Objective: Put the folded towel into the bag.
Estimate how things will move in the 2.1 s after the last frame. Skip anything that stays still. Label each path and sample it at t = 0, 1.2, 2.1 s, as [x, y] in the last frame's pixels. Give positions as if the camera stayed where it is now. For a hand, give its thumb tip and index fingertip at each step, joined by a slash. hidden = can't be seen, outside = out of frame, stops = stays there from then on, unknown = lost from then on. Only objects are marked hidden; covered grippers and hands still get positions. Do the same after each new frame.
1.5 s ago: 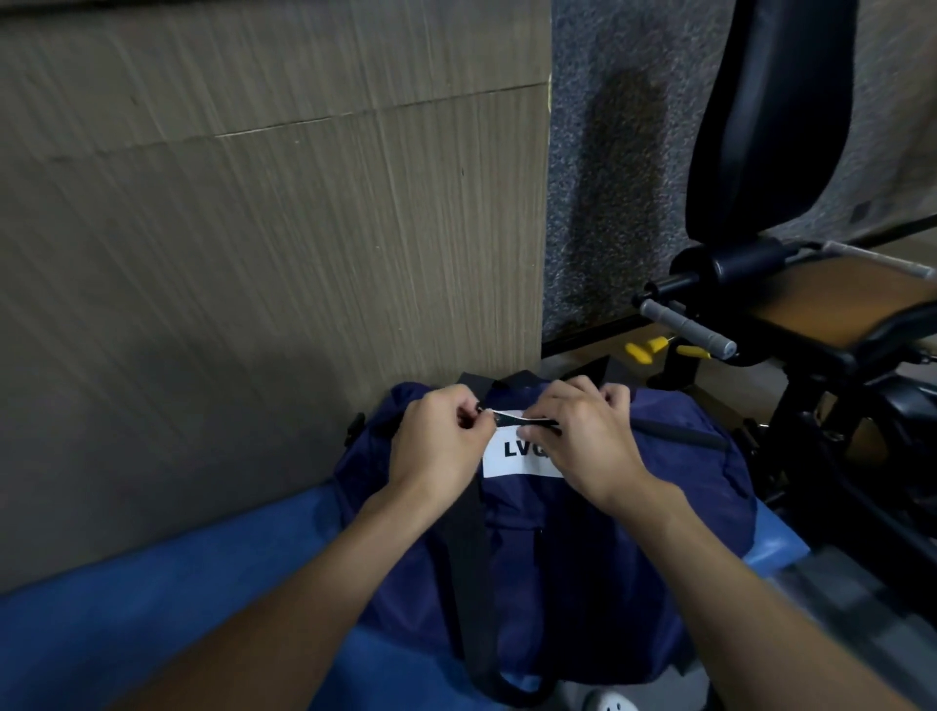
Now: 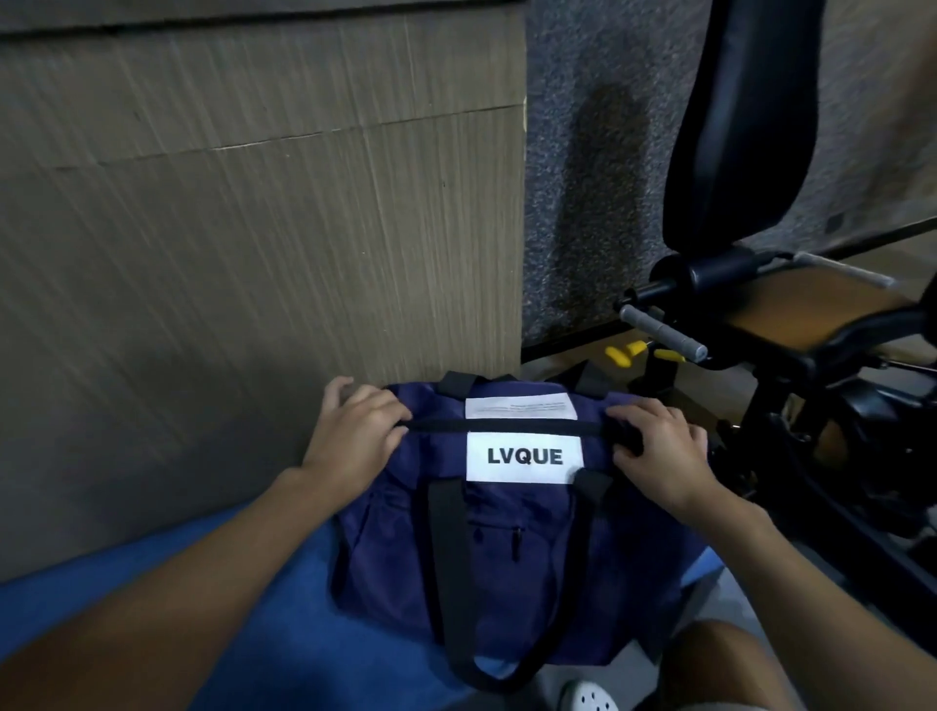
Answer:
navy blue duffel bag with white LVQUE label: [515, 520] [495, 513] [222, 545]
left hand: [397, 439]/[400, 427] [355, 414]/[352, 418] outside
right hand: [617, 445]/[605, 410] [641, 426]/[650, 414] [388, 352]/[382, 361]

